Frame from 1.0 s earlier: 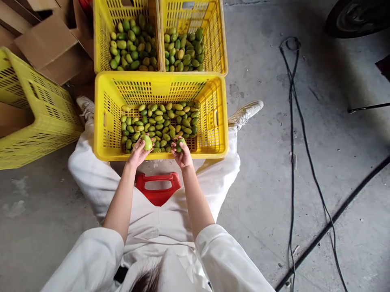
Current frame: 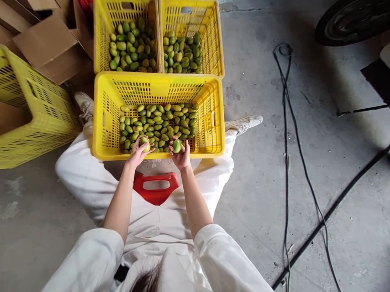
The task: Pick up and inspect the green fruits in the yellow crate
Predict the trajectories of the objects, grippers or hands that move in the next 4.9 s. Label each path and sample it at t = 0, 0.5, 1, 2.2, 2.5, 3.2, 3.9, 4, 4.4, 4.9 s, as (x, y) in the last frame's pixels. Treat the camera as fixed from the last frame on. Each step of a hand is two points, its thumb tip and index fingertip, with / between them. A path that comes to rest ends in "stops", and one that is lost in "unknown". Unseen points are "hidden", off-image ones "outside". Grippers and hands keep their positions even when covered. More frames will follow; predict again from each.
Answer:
left hand: (149, 143)/(146, 138) (145, 141)/(144, 135) (143, 137)/(149, 137) (135, 135)/(142, 139) (143, 139)/(144, 138) (147, 145)/(140, 137) (143, 139)/(145, 138) (143, 140)/(144, 139) (138, 137)/(142, 140) (144, 141)/(143, 140)
right hand: (182, 139)/(175, 138) (174, 143)/(177, 141) (178, 139)/(175, 137) (177, 138)/(176, 142) (174, 138)/(175, 142) (174, 142)/(177, 140) (175, 139)/(175, 135) stops

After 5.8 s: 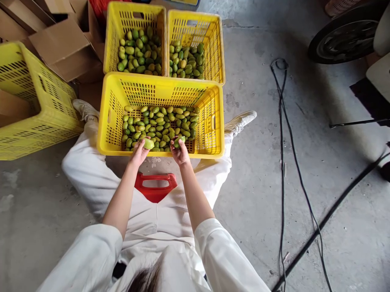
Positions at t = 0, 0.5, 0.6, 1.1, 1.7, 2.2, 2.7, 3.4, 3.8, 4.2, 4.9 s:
light yellow-green mango: (148, 144) (142, 147) (141, 147) (147, 143) (142, 144) (142, 143) (148, 142) (140, 146) (147, 142) (145, 140) (143, 142)
darker green mango: (178, 143) (184, 144) (181, 144) (178, 144) (179, 142) (187, 145) (195, 146) (197, 149) (208, 143) (206, 143) (187, 141)
left hand: (144, 136)/(145, 139) (143, 135)/(144, 142) (140, 134)/(144, 142) (145, 138)/(144, 137) (133, 134)/(142, 132) (143, 136)/(143, 134) stops
right hand: (178, 137)/(178, 138) (185, 137)/(180, 139) (184, 136)/(180, 139) (183, 136)/(179, 137) (183, 139)/(184, 133) (192, 138)/(190, 135) (200, 138)/(195, 141) (206, 141)/(204, 142) (214, 138)/(208, 138) (211, 139)/(209, 135) (194, 140)/(193, 132)

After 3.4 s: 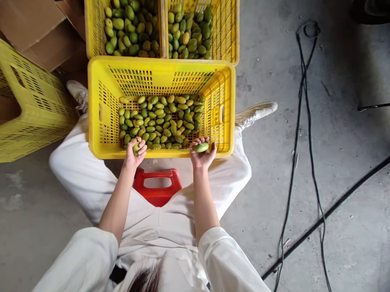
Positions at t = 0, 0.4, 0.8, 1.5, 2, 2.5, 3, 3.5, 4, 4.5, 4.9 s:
light yellow-green mango: (136, 148) (145, 142) (143, 140) (139, 143) (147, 144) (146, 144) (135, 146) (140, 145) (138, 147) (146, 142) (139, 147)
darker green mango: (202, 148) (214, 142) (212, 141) (190, 140) (188, 147) (184, 142) (192, 148) (188, 144) (190, 146) stops
left hand: (136, 134)/(138, 141) (140, 136)/(144, 131) (136, 132)/(141, 130) (138, 135)/(140, 136) (146, 143)/(145, 132) (147, 144)/(147, 134) (131, 132)/(138, 143) (133, 133)/(140, 137) (142, 139)/(139, 138) (139, 136)/(145, 133) (143, 143)/(140, 138)
right hand: (213, 139)/(210, 141) (221, 135)/(215, 136) (219, 137)/(216, 132) (198, 139)/(197, 129) (189, 141)/(189, 138) (187, 140)/(188, 133) (197, 135)/(193, 143) (194, 137)/(191, 135) (195, 138)/(192, 137) (187, 143)/(186, 134) (193, 135)/(188, 139)

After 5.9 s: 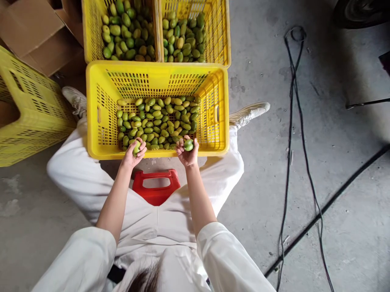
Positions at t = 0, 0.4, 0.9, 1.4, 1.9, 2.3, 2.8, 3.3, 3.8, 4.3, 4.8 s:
light yellow-green mango: (136, 148) (146, 144) (135, 143) (142, 142) (140, 146) (138, 149) (140, 143) (144, 145) (138, 145) (141, 140) (133, 144)
darker green mango: (188, 145) (186, 149) (182, 141) (191, 145) (182, 141) (191, 145) (188, 144) (183, 139) (185, 148) (184, 140) (186, 145)
left hand: (136, 136)/(138, 142) (143, 140)/(146, 133) (131, 131)/(138, 139) (137, 137)/(143, 133) (136, 137)/(138, 141) (136, 136)/(139, 141) (135, 135)/(142, 134) (142, 141)/(142, 137) (138, 136)/(140, 137) (137, 135)/(142, 133) (132, 134)/(137, 140)

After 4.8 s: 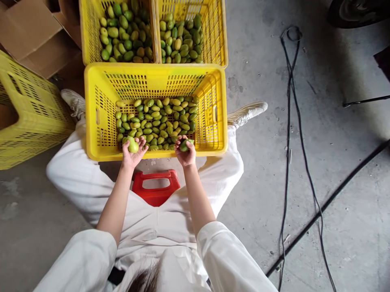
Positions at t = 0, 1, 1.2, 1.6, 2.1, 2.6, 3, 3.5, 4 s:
light yellow-green mango: (132, 145) (137, 149) (132, 147) (143, 146) (139, 144) (136, 151) (138, 144) (135, 150) (141, 146)
left hand: (131, 135)/(136, 141) (141, 143)/(136, 144) (128, 135)/(135, 144) (142, 140)/(140, 139) (131, 136)/(138, 135) (136, 139)/(134, 143) (131, 137)/(137, 138) (137, 141)/(134, 144) (137, 138)/(138, 141)
right hand: (188, 136)/(186, 140) (192, 135)/(187, 140) (194, 135)/(187, 137) (182, 138)/(185, 139) (188, 134)/(185, 132) (189, 135)/(187, 136) (187, 134)/(184, 131) (191, 134)/(186, 132) (187, 134)/(188, 137)

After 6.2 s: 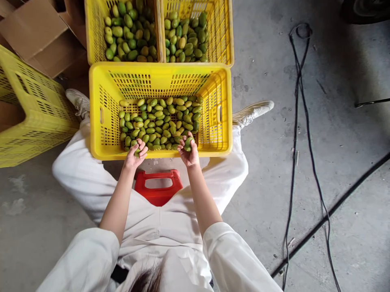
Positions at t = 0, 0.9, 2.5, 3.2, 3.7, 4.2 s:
light yellow-green mango: (137, 150) (138, 147) (143, 143) (119, 16) (109, 17) (109, 17)
left hand: (140, 138)/(137, 143) (139, 139)/(138, 139) (140, 136)/(140, 135) outside/(89, 18) (132, 129)/(129, 128) (146, 142)/(141, 134)
right hand: (187, 137)/(190, 136) (185, 134)/(188, 134) (171, 142)/(172, 137) (173, 143)/(173, 144) (184, 141)/(186, 138) (188, 143)/(186, 140)

